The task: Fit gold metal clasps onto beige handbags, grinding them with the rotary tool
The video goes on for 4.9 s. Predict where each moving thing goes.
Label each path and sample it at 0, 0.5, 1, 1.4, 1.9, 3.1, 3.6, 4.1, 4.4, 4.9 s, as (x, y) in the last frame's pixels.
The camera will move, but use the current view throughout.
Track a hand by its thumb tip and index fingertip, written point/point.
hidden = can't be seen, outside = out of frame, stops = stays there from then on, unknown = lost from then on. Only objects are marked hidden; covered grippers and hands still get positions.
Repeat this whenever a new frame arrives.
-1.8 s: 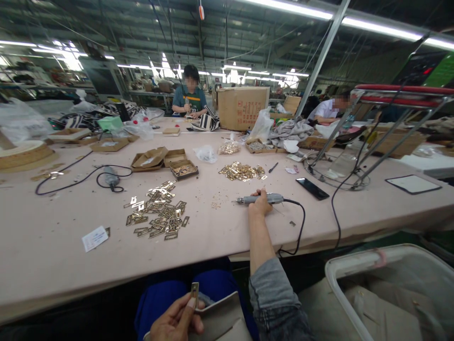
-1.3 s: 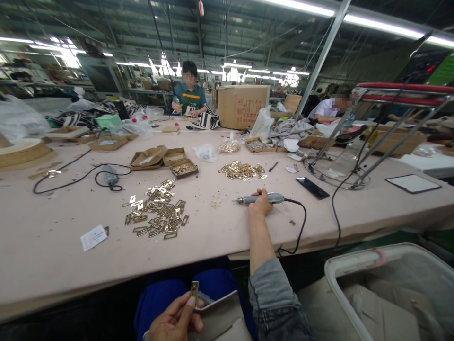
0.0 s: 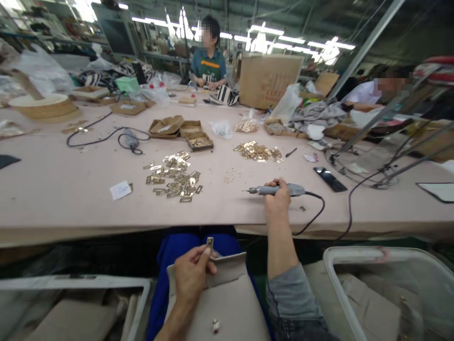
grey corded rotary tool: (278, 190) (256, 223) (253, 224) (252, 224) (254, 225) (254, 226) (254, 227) (251, 231) (250, 232) (248, 235)
beige handbag: (216, 308) (217, 326) (214, 332) (214, 332) (214, 332) (213, 334) (213, 336) stops
gold metal clasp: (210, 243) (212, 247) (211, 250) (211, 250) (212, 251) stops
left hand: (212, 249)/(214, 251) (214, 250)/(216, 255) (213, 253)/(216, 259) (213, 253)/(217, 259) (213, 254)/(217, 258) (213, 255)/(215, 253) (212, 252)/(216, 260) stops
right hand: (280, 178)/(281, 184) (251, 206)/(256, 210) (247, 206)/(252, 212) (246, 207)/(252, 212) (249, 206)/(254, 213) (249, 207)/(253, 214) (248, 209)/(253, 216) (247, 212)/(252, 215) (243, 214)/(249, 217) (239, 217)/(245, 218)

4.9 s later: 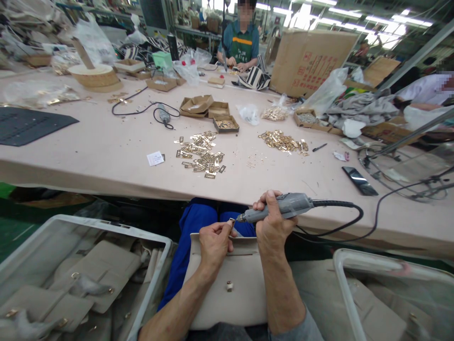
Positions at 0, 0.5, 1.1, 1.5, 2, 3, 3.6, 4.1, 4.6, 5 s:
grey corded rotary tool: (275, 208) (275, 209) (271, 211) (267, 213) (266, 213) (255, 213) (270, 216) (327, 206) (318, 176) (297, 165)
beige handbag: (230, 283) (231, 284) (230, 284) (229, 284) (229, 285) (229, 288) (229, 289) (230, 281) (246, 245) (246, 238)
gold metal clasp: (231, 222) (232, 221) (232, 222) (231, 222) (231, 223) (232, 231) (232, 227) (230, 220) (233, 212) (231, 212)
left hand: (233, 220)/(235, 230) (234, 220)/(236, 232) (234, 221)/(236, 231) (233, 222)/(235, 230) (234, 224)/(235, 229) (236, 232)/(236, 239) (234, 229)/(235, 232) (234, 226)/(231, 217) (238, 217)/(234, 217) (236, 216)/(233, 217)
right hand: (270, 191)/(273, 195) (265, 192)/(269, 195) (258, 195)/(260, 198) (253, 197)/(256, 199) (250, 199)/(253, 200) (233, 209)/(237, 209) (250, 202)/(253, 204) (317, 188)/(322, 193) (323, 162)/(323, 170) (301, 154)/(303, 162)

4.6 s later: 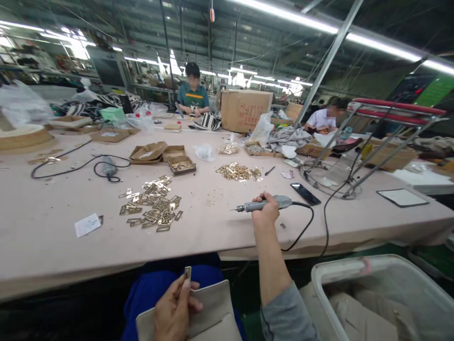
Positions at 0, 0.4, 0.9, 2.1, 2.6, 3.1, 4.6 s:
grey corded rotary tool: (265, 204) (250, 194) (247, 196) (250, 197) (251, 198) (223, 251) (181, 286)
beige handbag: (206, 317) (205, 305) hidden (201, 305) (200, 315) outside outside
right hand: (265, 191)/(267, 197) (251, 184)/(254, 190) (247, 186)/(250, 190) (251, 187)/(253, 191) (254, 184)/(254, 191) (215, 239)/(223, 237) (149, 310)/(157, 299)

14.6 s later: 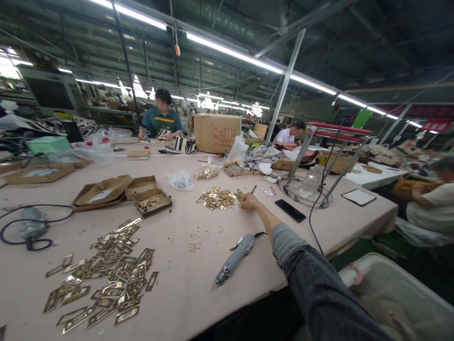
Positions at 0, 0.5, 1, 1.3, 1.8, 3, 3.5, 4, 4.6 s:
gold metal clasp: hidden (239, 205) (222, 303) outside outside outside outside outside outside
right hand: (239, 205)/(241, 203) (237, 209)/(238, 209) (225, 315)/(228, 306) outside outside outside outside outside outside

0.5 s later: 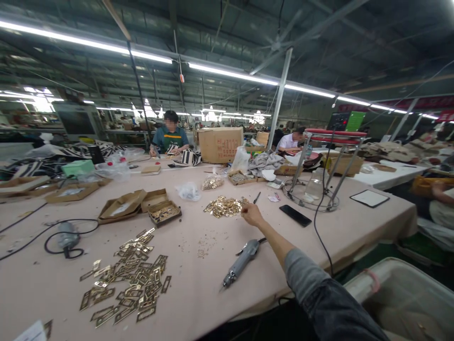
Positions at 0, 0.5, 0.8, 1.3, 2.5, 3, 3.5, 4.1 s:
gold metal clasp: (242, 210) (224, 294) outside outside outside outside outside outside
right hand: (240, 215)/(241, 215) (227, 303)/(229, 297) outside outside outside outside outside outside

